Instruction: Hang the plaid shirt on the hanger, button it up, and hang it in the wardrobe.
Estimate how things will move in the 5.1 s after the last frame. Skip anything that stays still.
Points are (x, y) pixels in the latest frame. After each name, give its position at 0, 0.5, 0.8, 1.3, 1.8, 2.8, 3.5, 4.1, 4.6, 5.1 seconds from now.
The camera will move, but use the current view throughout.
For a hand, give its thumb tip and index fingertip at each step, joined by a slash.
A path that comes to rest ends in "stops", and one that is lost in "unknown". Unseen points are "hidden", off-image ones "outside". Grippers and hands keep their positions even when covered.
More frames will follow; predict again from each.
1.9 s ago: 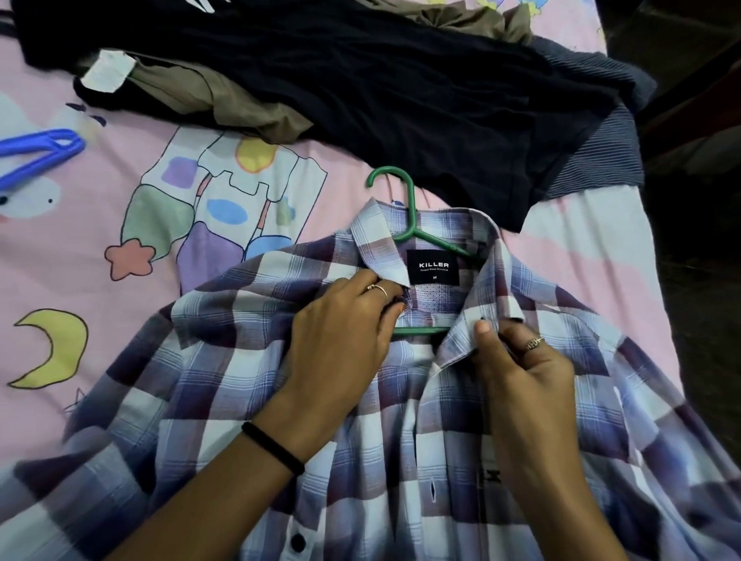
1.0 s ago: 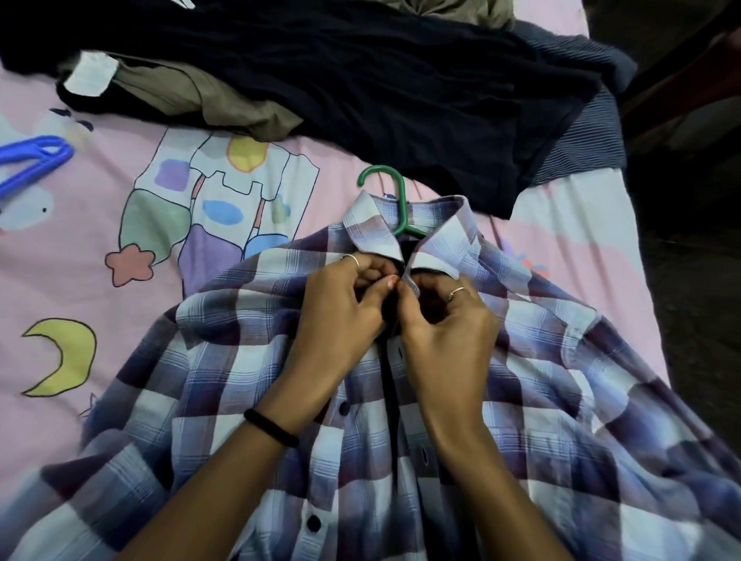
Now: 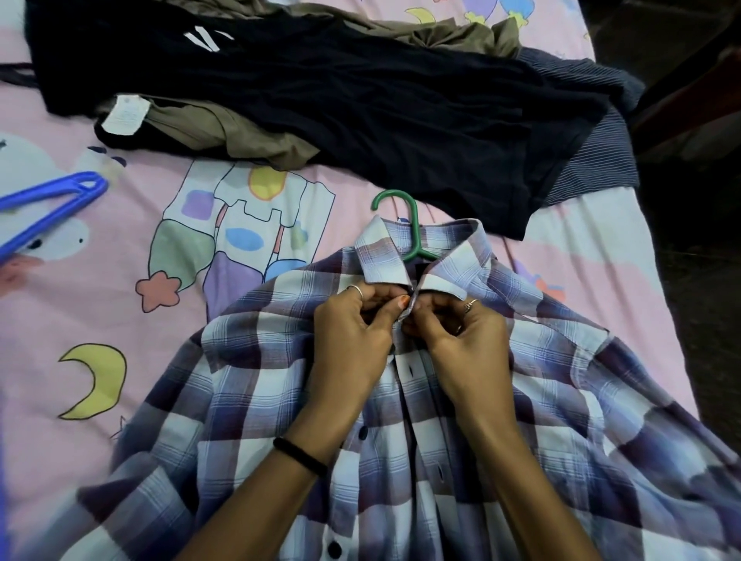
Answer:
left hand: (401, 297)/(410, 293) (411, 292)/(414, 292) (413, 302)/(413, 295) (407, 296)/(410, 295) (397, 290)/(408, 284) (411, 303)/(412, 292) (410, 297)/(416, 291) (408, 295)/(415, 284) stops
right hand: (416, 303)/(411, 304) (409, 302)/(410, 306) (424, 301)/(419, 298) (409, 299)/(411, 305) (399, 297)/(404, 300) (407, 306)/(401, 328) (419, 290)/(415, 307) (414, 292)/(411, 303) (416, 295)/(409, 307) (413, 291)/(413, 293)

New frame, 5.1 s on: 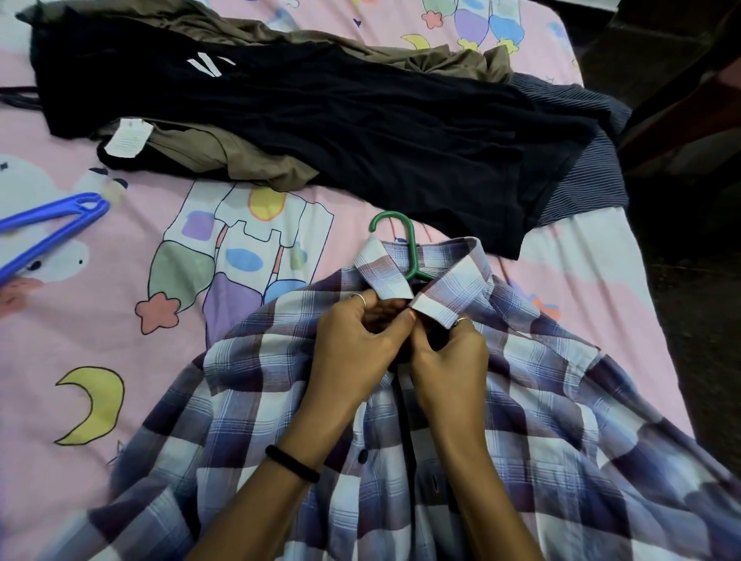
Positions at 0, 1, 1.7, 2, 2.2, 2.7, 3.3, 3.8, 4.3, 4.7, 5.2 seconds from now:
purple plaid shirt: (396, 440) (393, 447) (402, 492) (414, 533) outside outside outside outside outside outside (428, 553)
green plastic hanger: (412, 257) (412, 257) (418, 257) (431, 259) (458, 257) (522, 263) (543, 287) (544, 271) (499, 275) (490, 299) (490, 299)
left hand: (408, 313)/(415, 301) (388, 310)/(395, 304) (395, 319)/(403, 317) (415, 307)/(412, 328) (431, 320)/(432, 349) (505, 387)/(526, 389) (517, 409)/(515, 443) (553, 420)/(539, 395) (486, 379)/(506, 393) (407, 436)/(418, 426) (409, 400)/(414, 397)
right hand: (411, 312)/(411, 312) (398, 322)/(408, 337) (410, 324)/(418, 322) (424, 321)/(430, 345) (443, 339)/(441, 363) (517, 408)/(544, 438) (562, 460)/(573, 502) (559, 424)/(559, 476) (533, 383)/(562, 452) (473, 468)/(485, 481) (456, 424)/(452, 396)

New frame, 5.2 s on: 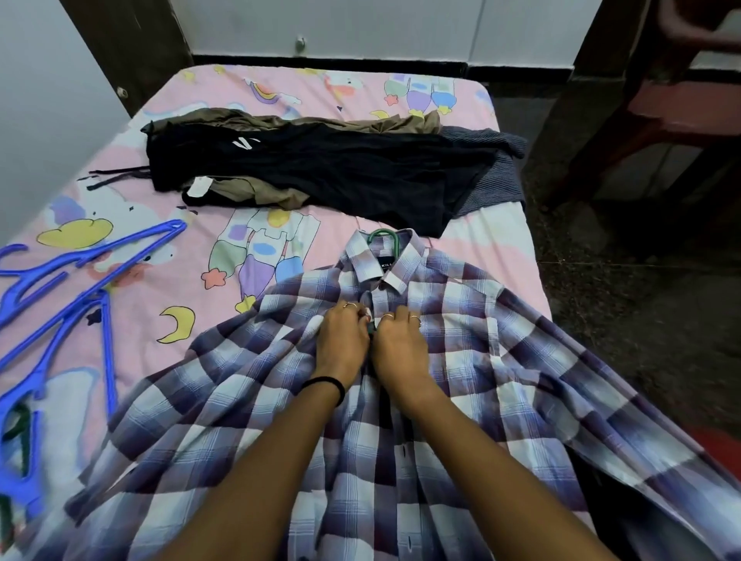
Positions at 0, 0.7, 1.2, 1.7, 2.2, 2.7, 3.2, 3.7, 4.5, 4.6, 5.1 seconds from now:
purple plaid shirt: (376, 411) (387, 403) (381, 400) (377, 405) (380, 409) (379, 410) (380, 410) (379, 405) (368, 382) (364, 381) (359, 376)
right hand: (387, 325)/(389, 314) (394, 317)/(412, 333) (379, 328)/(380, 333) (376, 325)/(373, 331) (383, 327)/(384, 331) (375, 327)/(373, 326) (378, 323)/(373, 327) (376, 322)/(374, 327) (375, 322)/(376, 321) stops

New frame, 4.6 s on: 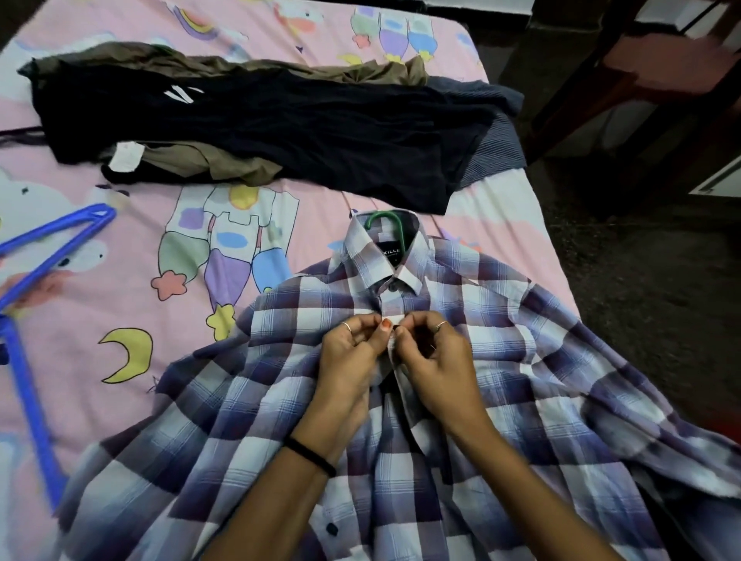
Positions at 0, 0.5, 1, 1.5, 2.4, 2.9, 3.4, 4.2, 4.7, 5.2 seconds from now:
purple plaid shirt: (394, 405) (386, 399) (390, 398) (399, 440) (422, 547) (441, 548) (421, 498) (428, 499) (436, 509) (442, 506)
left hand: (388, 326)/(389, 321) (387, 323)/(386, 318) (389, 313)/(394, 321) (372, 343)/(382, 344) (322, 544)/(340, 514) outside (405, 413)/(377, 406) (393, 415)/(401, 427) (406, 410)/(416, 421) (412, 410)/(426, 414)
right hand: (396, 329)/(395, 328) (394, 329)/(396, 330) (399, 321)/(396, 325) (411, 332)/(424, 338) (487, 443)/(466, 415) (485, 453)/(487, 457) (463, 411)/(458, 404) (432, 414)/(437, 421) (425, 412)/(433, 420) (423, 409)/(448, 417)

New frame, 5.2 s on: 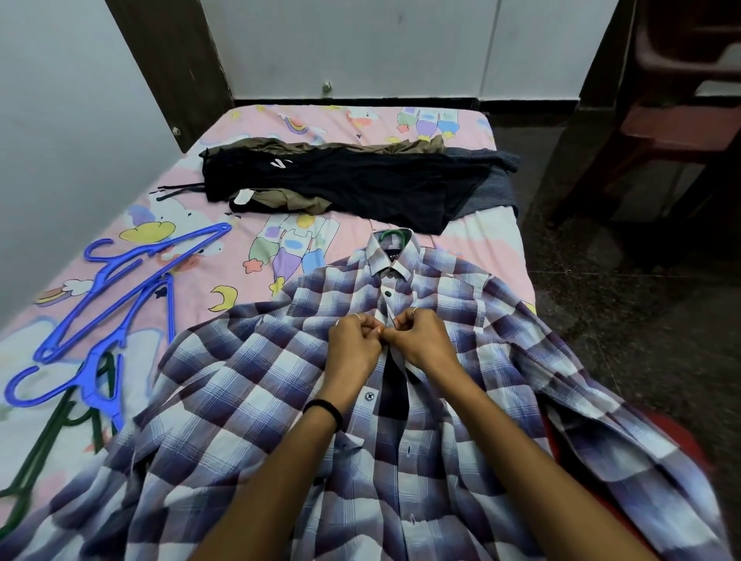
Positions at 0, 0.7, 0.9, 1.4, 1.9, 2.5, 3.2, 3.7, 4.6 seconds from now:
left hand: (376, 330)/(382, 331) (374, 331)/(380, 335) (377, 326)/(378, 330) (371, 324)/(377, 329) (377, 328)/(379, 329) (379, 333)/(372, 330) (367, 396)/(360, 395) (369, 397)/(360, 400) (372, 374)/(374, 382)
right hand: (381, 327)/(395, 331) (386, 331)/(382, 345) (393, 332)/(385, 342) (383, 331)/(385, 337) (382, 336)/(386, 342) (387, 337)/(391, 339) (398, 389)/(397, 378) (391, 398)/(399, 404) (380, 375)/(379, 379)

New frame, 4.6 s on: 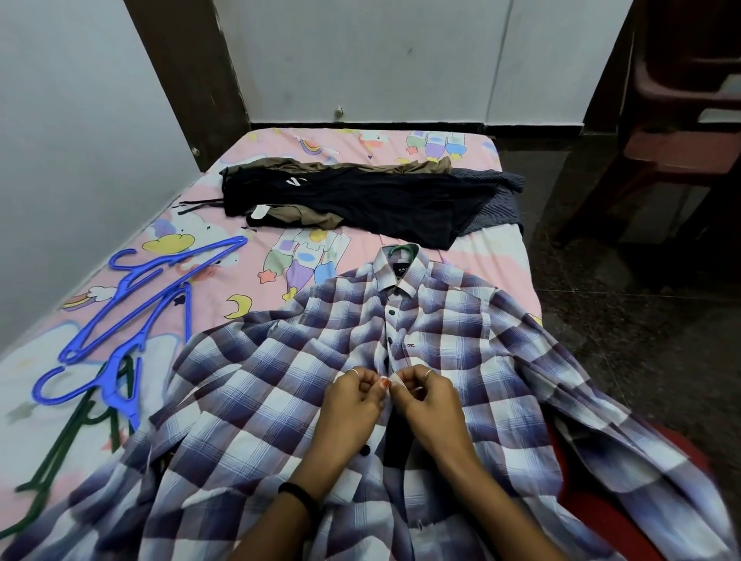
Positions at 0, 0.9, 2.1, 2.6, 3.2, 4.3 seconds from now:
purple plaid shirt: (388, 405) (389, 408) (388, 411) (386, 410) (387, 410) (388, 427)
left hand: (381, 379)/(383, 386) (385, 381)/(387, 387) (377, 382)/(390, 391) (387, 372)/(394, 385) (385, 371)/(387, 380) (381, 432)/(359, 436)
right hand: (390, 380)/(389, 384) (392, 379)/(392, 378) (390, 380)/(390, 385) (386, 384)/(388, 386) (390, 379)/(386, 381) (386, 459)/(409, 431)

